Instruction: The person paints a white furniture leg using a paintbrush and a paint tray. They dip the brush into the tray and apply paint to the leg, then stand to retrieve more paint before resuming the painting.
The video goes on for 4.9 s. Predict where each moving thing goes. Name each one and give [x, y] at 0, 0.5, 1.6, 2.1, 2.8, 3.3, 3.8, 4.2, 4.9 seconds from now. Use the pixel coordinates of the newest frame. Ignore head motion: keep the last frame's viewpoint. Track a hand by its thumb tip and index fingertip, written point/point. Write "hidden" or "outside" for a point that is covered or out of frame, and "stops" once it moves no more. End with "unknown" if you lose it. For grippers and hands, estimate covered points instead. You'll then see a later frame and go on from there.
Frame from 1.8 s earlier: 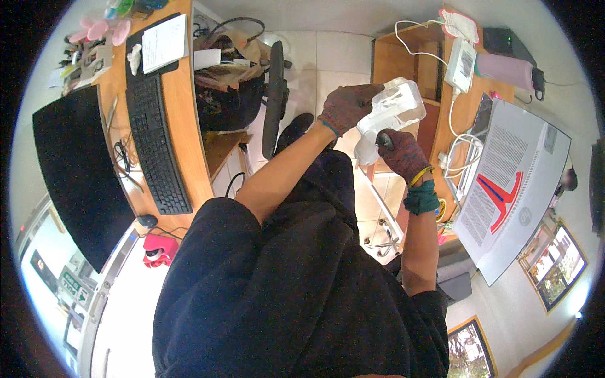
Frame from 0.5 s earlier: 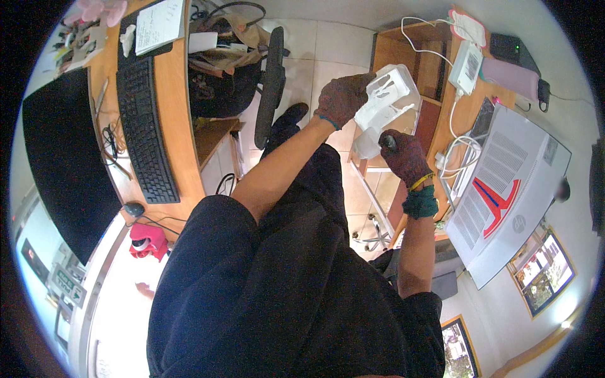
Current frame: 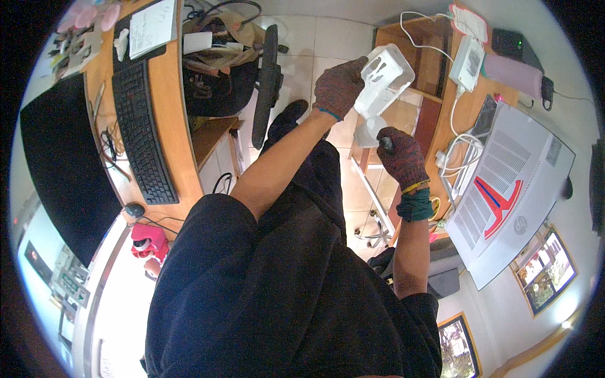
clear plastic paint tray: [385, 80] [381, 75] [380, 73] [371, 88] [330, 120] [324, 120] [324, 117] [330, 118] [349, 135]
small white plastic cup: [370, 132] [369, 130] [375, 129] [368, 144] [396, 130] [389, 112] stops
wide green-handled paintbrush: [386, 144] [390, 145] [387, 147] [371, 157] [398, 139] [393, 118] [397, 117] [401, 124] [377, 166]
left hand: [359, 78]/[363, 61] [357, 72]/[359, 61] [354, 70]/[355, 52] [348, 87]/[348, 71] [315, 127]/[312, 115] [307, 124]/[305, 113] [309, 120]/[304, 111] [314, 121]/[311, 110] [322, 137]/[326, 118]
right hand: [380, 145]/[383, 137] [383, 146]/[384, 135] [381, 145]/[383, 139] [368, 156]/[372, 149] [394, 137]/[396, 136] [391, 117]/[393, 118] [392, 117]/[396, 115] [398, 125]/[402, 122] [372, 174]/[381, 169]

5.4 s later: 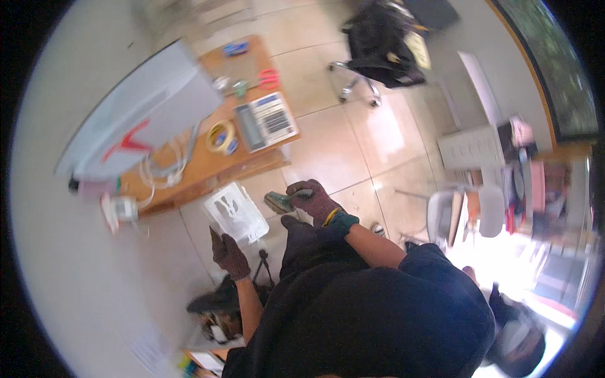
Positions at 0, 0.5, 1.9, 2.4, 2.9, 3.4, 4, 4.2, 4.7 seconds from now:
clear plastic paint tray: [237, 214] [359, 124] [443, 74] [443, 88] stops
wide green-handled paintbrush: [285, 200] [380, 163] [473, 96] [458, 96] [453, 94] [450, 96] [456, 99] stops
left hand: [229, 236]/[216, 227] [339, 131]/[336, 111] [439, 72]/[435, 66] [436, 86]/[434, 82] [437, 81]/[437, 76] stops
right hand: [296, 201]/[294, 192] [401, 159]/[396, 159] [484, 107]/[482, 108] [463, 102]/[462, 101] [456, 101]/[457, 99] [453, 102]/[453, 100] [461, 105]/[461, 106] [463, 104]/[463, 105] [465, 105]/[466, 105]

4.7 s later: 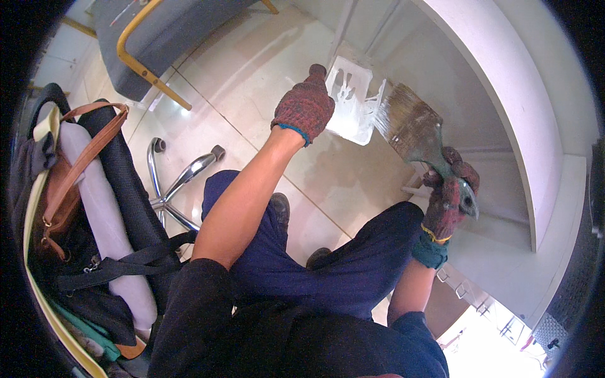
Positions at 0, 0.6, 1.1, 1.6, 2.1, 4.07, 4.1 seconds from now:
clear plastic paint tray: [354, 97] [354, 102] [355, 102] [353, 99] [303, 81] [289, 77] [290, 77]
wide green-handled paintbrush: [423, 142] [425, 131] [428, 125] [426, 127] [420, 123] [387, 71] [387, 71]
left hand: [322, 98]/[314, 76] [326, 99]/[322, 78] [325, 99]/[321, 77] [324, 96]/[318, 74] [270, 91]/[257, 71] [260, 87]/[246, 71] [260, 87]/[246, 70]
right hand: [454, 180]/[457, 164] [455, 161]/[459, 147] [456, 159]/[461, 145] [455, 160]/[461, 148] [447, 141]/[446, 133] [404, 72]/[405, 72] [403, 72]/[404, 72]

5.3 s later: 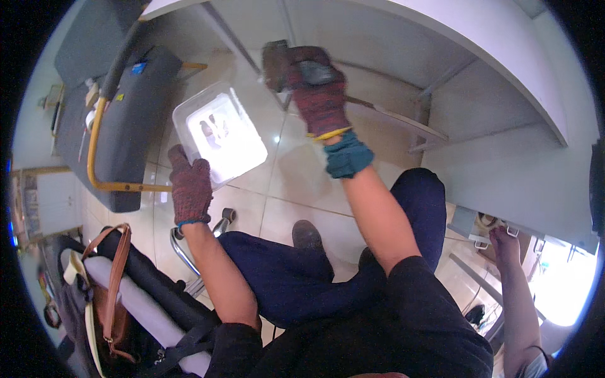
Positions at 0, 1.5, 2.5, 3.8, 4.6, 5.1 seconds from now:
wide green-handled paintbrush: [291, 68] [337, 79] [337, 80] [318, 82] [316, 101] [315, 105]
left hand: [201, 162]/[186, 148] [210, 155]/[192, 143] stops
right hand: [290, 67]/[293, 53] [345, 70]/[344, 62] [340, 74]/[343, 66] [359, 86]/[356, 79] [344, 120]/[345, 109] [340, 124]/[339, 111]

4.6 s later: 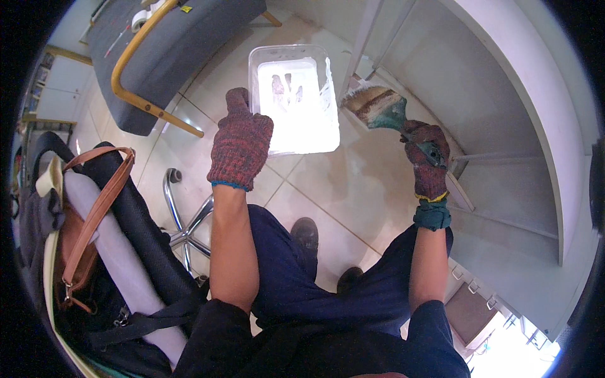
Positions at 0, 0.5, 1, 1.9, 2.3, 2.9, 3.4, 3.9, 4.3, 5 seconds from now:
wide green-handled paintbrush: [389, 115] [388, 119] [394, 126] [396, 131] [393, 129] [398, 136] [401, 134] [399, 131] [410, 166] [398, 136]
right hand: [406, 146]/[413, 137] [402, 148]/[408, 136] [402, 150]/[408, 138] [400, 155]/[411, 140] [399, 153]/[408, 143] [406, 155]/[415, 145] [415, 148]/[423, 144] [418, 149]/[425, 144] [424, 192]/[433, 186] [408, 157]/[418, 150]

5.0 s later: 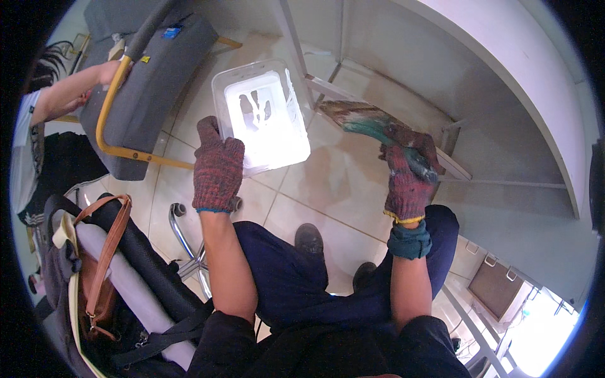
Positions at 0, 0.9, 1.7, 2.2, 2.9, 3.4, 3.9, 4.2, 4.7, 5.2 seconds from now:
wide green-handled paintbrush: [372, 126] [369, 115] [371, 111] [367, 107] [380, 113] [379, 111] [390, 125] [408, 141] [424, 151] [397, 158]
left hand: [231, 141]/[217, 126] [232, 139]/[218, 124] [232, 140]/[218, 125] [234, 139]/[219, 123] [234, 139]/[218, 122] [235, 138]/[219, 121] [235, 138]/[219, 122] [232, 139]/[218, 122] [235, 132]/[222, 111] [242, 137]/[230, 120]
right hand: [387, 145]/[397, 135] [387, 127]/[398, 121] [393, 120]/[400, 116] [383, 113]/[390, 110] [406, 121]/[409, 116] [410, 117]/[411, 113] [420, 138]/[424, 130] [431, 147]/[437, 143] [456, 156]/[459, 145] [436, 197]/[454, 176]

